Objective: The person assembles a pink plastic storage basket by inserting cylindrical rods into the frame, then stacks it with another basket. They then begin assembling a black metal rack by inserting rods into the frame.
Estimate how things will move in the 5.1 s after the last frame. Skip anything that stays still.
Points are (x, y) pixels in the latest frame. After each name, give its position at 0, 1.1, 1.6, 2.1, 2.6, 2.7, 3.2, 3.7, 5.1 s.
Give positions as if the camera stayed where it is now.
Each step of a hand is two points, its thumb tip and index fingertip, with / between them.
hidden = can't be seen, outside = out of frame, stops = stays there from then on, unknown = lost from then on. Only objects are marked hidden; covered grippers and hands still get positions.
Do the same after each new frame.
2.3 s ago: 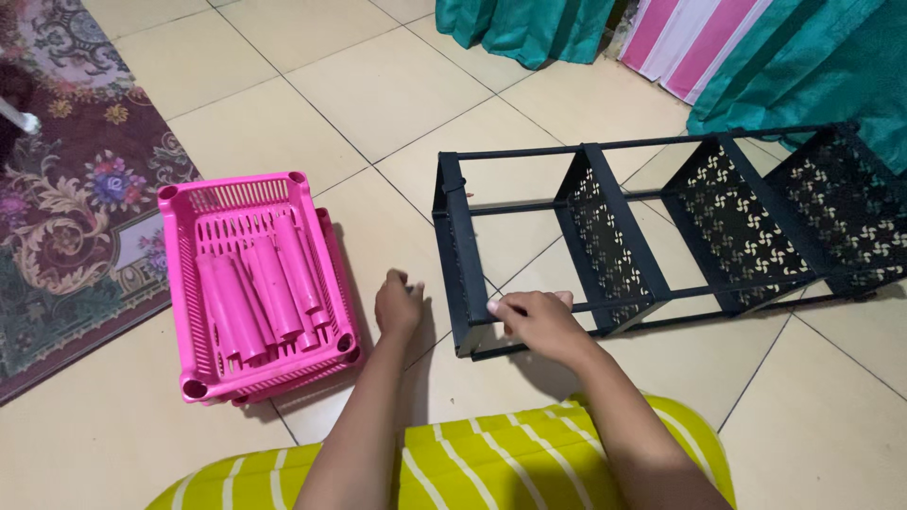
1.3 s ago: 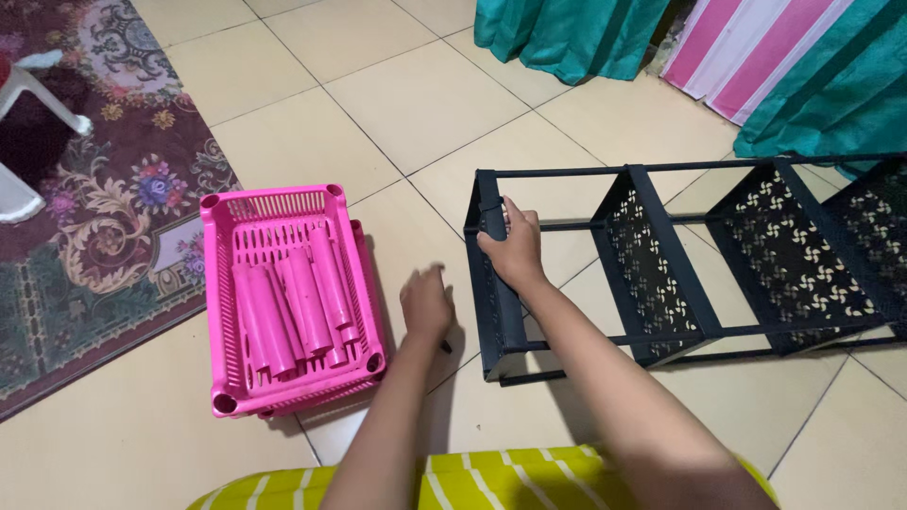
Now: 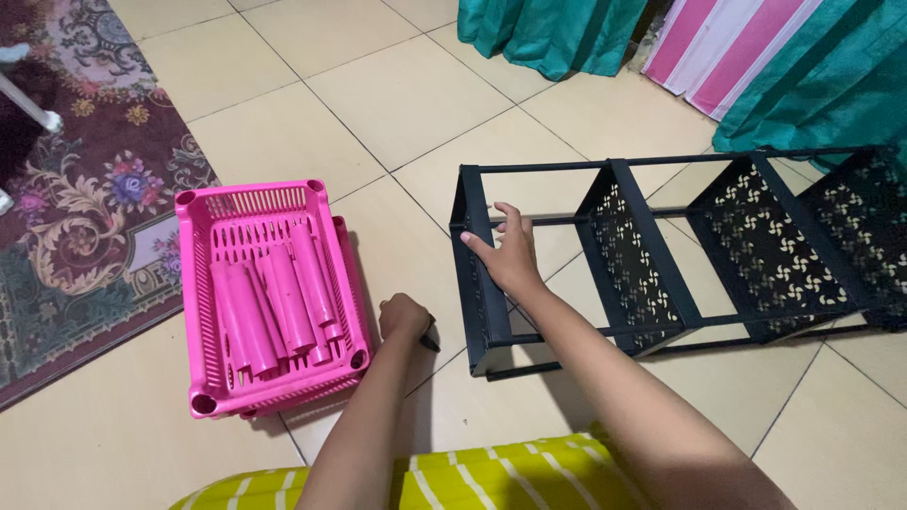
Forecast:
black perforated shelf tray: (476, 269) (476, 269) (476, 269) (476, 269) (476, 269) (476, 269) (476, 269) (477, 268) (473, 240)
bunch of small black end caps: (429, 339) (429, 339) (429, 339) (428, 322) (426, 310) (426, 308) (330, 337) (341, 355) (341, 355)
left hand: (420, 314)/(411, 312) (478, 316)/(480, 322) (456, 330)/(422, 295) (445, 346)/(441, 343) (445, 306)/(449, 323) (415, 286)/(428, 305) (329, 302)/(321, 324) (491, 312)/(472, 329) (488, 264)/(475, 250)
right hand: (464, 238)/(498, 204) (499, 350)/(515, 348) (501, 354)/(517, 340) (494, 353)/(513, 339) (493, 353)/(510, 344) (493, 354)/(510, 344) (498, 355)/(514, 348) (502, 348)/(518, 343) (499, 327)/(502, 323)

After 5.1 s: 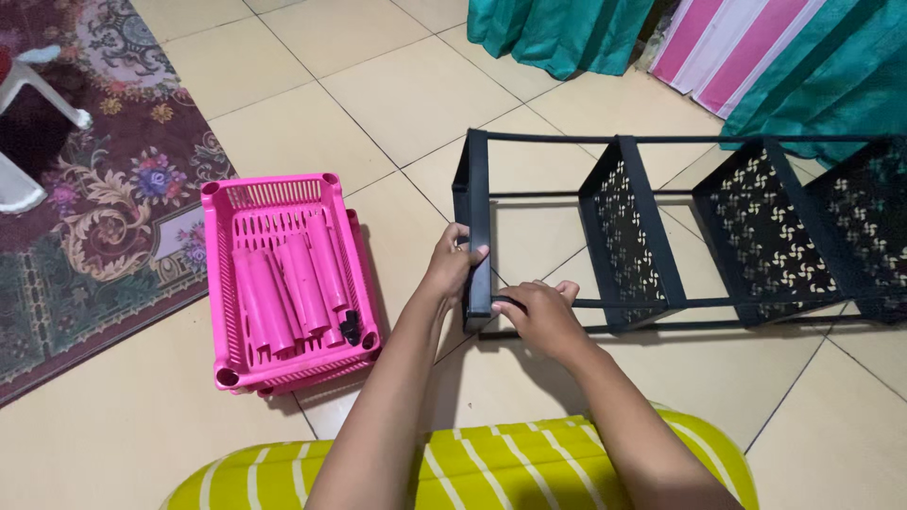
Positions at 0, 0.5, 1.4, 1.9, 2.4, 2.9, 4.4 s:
black tiered rack: (680, 238) (692, 221) (698, 247) (707, 249) (710, 247) (712, 241) (733, 234)
black perforated shelf tray: (473, 227) (468, 207) (468, 231) (460, 228) (458, 204) (436, 173) (421, 240)
left hand: (487, 248)/(475, 235) (480, 284)/(468, 276) (442, 255)/(447, 252) (466, 229)/(456, 246) (460, 232)/(456, 243) (423, 251)/(418, 247) (517, 231)/(512, 212)
right hand: (496, 305)/(499, 302) (498, 285)/(494, 269) (487, 252)/(502, 253) (478, 261)/(508, 256) (481, 266)/(508, 253) (502, 261)/(516, 253) (542, 252)/(540, 236)

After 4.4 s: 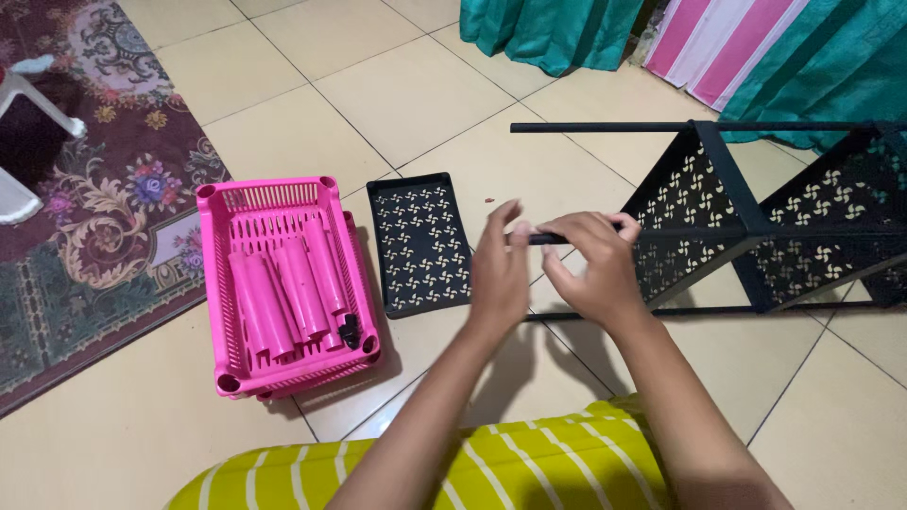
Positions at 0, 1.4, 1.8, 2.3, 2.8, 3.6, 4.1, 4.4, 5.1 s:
black tiered rack: (737, 227) (774, 220) (774, 226) stops
left hand: (520, 228)/(514, 209) (678, 239)/(665, 231) (678, 235)/(654, 232) (674, 234)/(649, 230) (678, 233)/(646, 231) (675, 238)/(644, 233) (677, 239)/(642, 234) (657, 242)/(655, 215) (662, 242)/(647, 228)
right hand: (545, 248)/(543, 233) (686, 244)/(686, 242) (680, 249)/(685, 241) (674, 251)/(681, 239) (678, 248)/(680, 237) (714, 232)/(693, 225) stops

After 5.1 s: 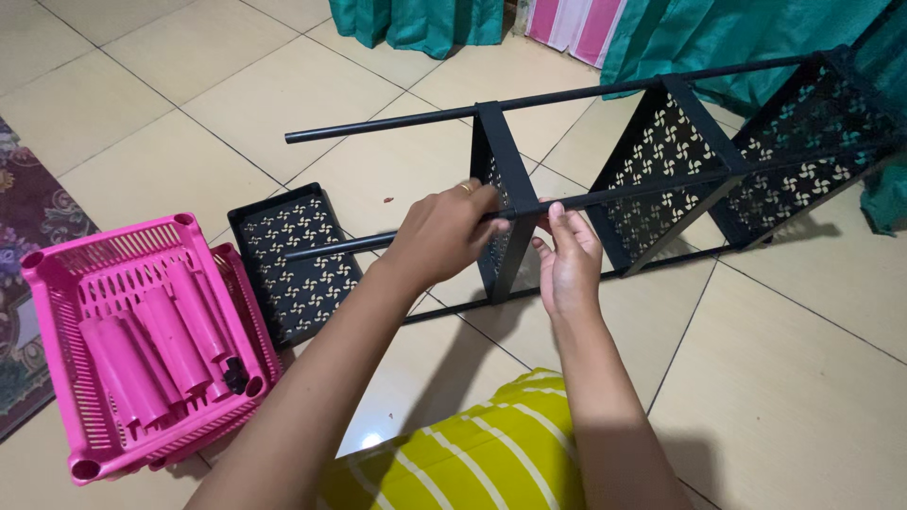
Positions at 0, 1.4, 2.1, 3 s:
black tiered rack: (601, 191) (624, 188) (588, 139) (443, 142)
left hand: (503, 227)/(488, 215) (489, 234)/(459, 235) (432, 232)/(435, 197) (544, 283)/(528, 248)
right hand: (557, 206)/(543, 205) (555, 197)/(565, 199) (633, 103)/(604, 101) (510, 193)/(510, 174)

